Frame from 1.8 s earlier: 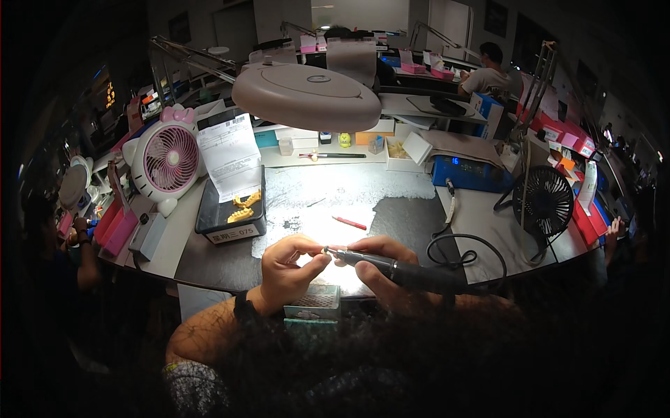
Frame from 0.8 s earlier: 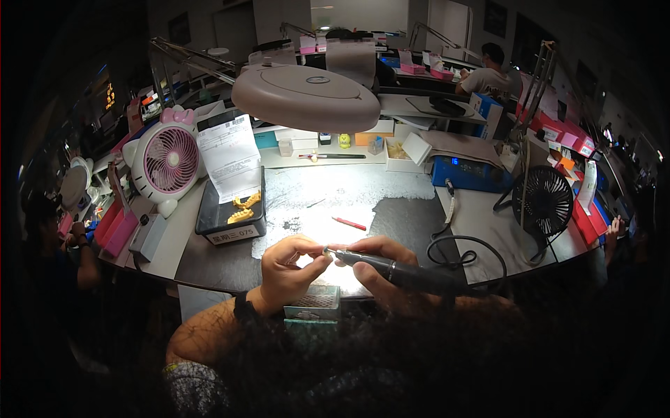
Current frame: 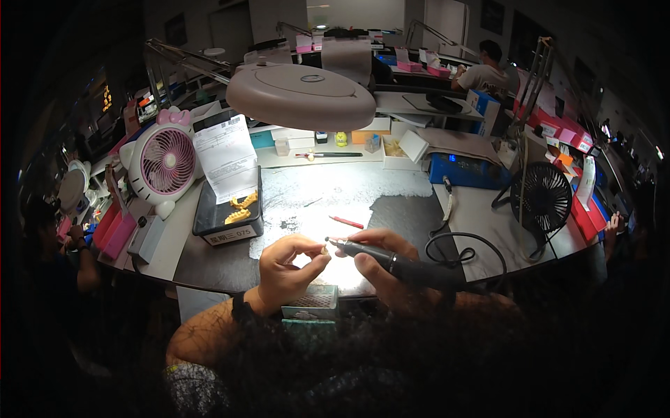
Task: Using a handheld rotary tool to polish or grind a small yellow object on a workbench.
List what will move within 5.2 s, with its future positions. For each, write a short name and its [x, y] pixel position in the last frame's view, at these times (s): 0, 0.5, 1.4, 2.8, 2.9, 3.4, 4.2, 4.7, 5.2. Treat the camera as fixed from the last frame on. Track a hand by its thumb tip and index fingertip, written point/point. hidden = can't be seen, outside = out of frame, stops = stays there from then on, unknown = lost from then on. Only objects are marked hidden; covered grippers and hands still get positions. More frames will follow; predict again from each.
dark grey handheld rotary tool: [398, 265] [379, 243] [394, 258] [392, 260] [392, 260] [392, 259] [394, 245] [371, 251] [379, 251]
left hand: [325, 258]/[321, 248] [326, 252]/[325, 241] [325, 254]/[323, 245] [324, 254]/[321, 248] [324, 254]/[320, 249] [323, 253]/[318, 249] [326, 249]/[322, 243] [332, 250]/[330, 243] [335, 255]/[335, 246]
right hand: [352, 259]/[348, 238] [349, 234]/[348, 218] [355, 254]/[345, 239] [350, 258]/[341, 245] [351, 257]/[343, 244] [352, 256]/[343, 243] [350, 236]/[352, 211] [361, 244]/[357, 227] [347, 249]/[346, 225]

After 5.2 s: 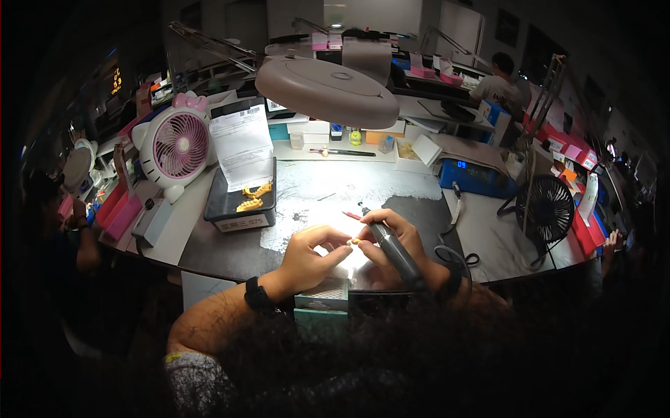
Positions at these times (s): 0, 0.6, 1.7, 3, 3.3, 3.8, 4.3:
dark grey handheld rotary tool: [392, 248] [386, 252] [385, 256] [388, 258] stops
right hand: [360, 245]/[361, 221] [355, 251]/[358, 223] [354, 249]/[356, 223] [355, 254]/[357, 227] stops

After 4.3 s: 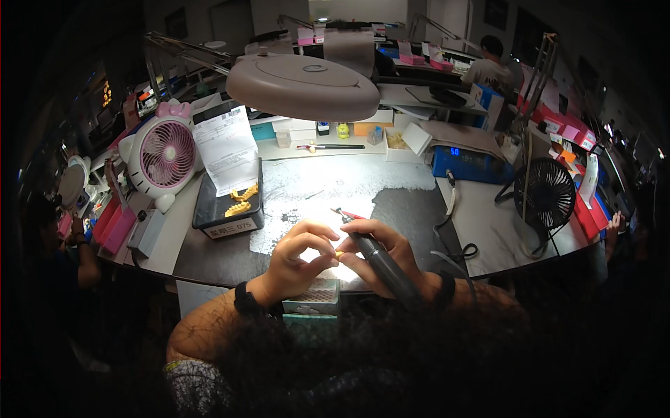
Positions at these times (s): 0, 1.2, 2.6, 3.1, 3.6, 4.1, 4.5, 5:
dark grey handheld rotary tool: [381, 259] [383, 260] [385, 261] [385, 261] [385, 262] [384, 259] [382, 255] [376, 244]
right hand: [345, 258]/[344, 229] [344, 258]/[344, 227] [343, 257]/[342, 229] [343, 258]/[342, 229] [342, 261]/[344, 229] [344, 256]/[348, 225] [346, 251]/[348, 222] [364, 236]/[363, 218]

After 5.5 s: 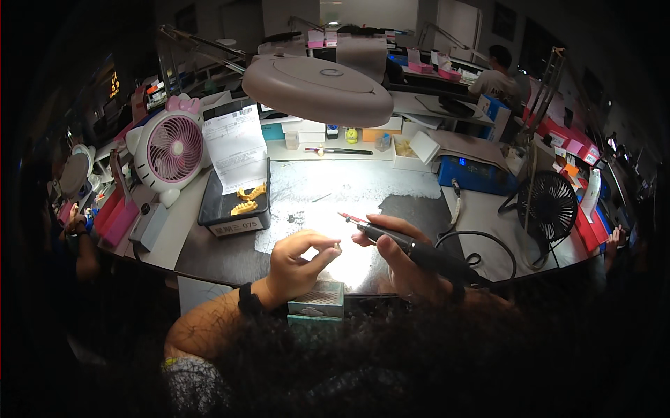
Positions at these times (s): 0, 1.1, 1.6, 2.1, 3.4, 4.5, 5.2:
dark grey handheld rotary tool: [417, 252] [408, 263] [407, 263] hidden [407, 265] stops
right hand: [377, 241]/[366, 216] [366, 258]/[354, 240] [365, 258]/[353, 241] unknown

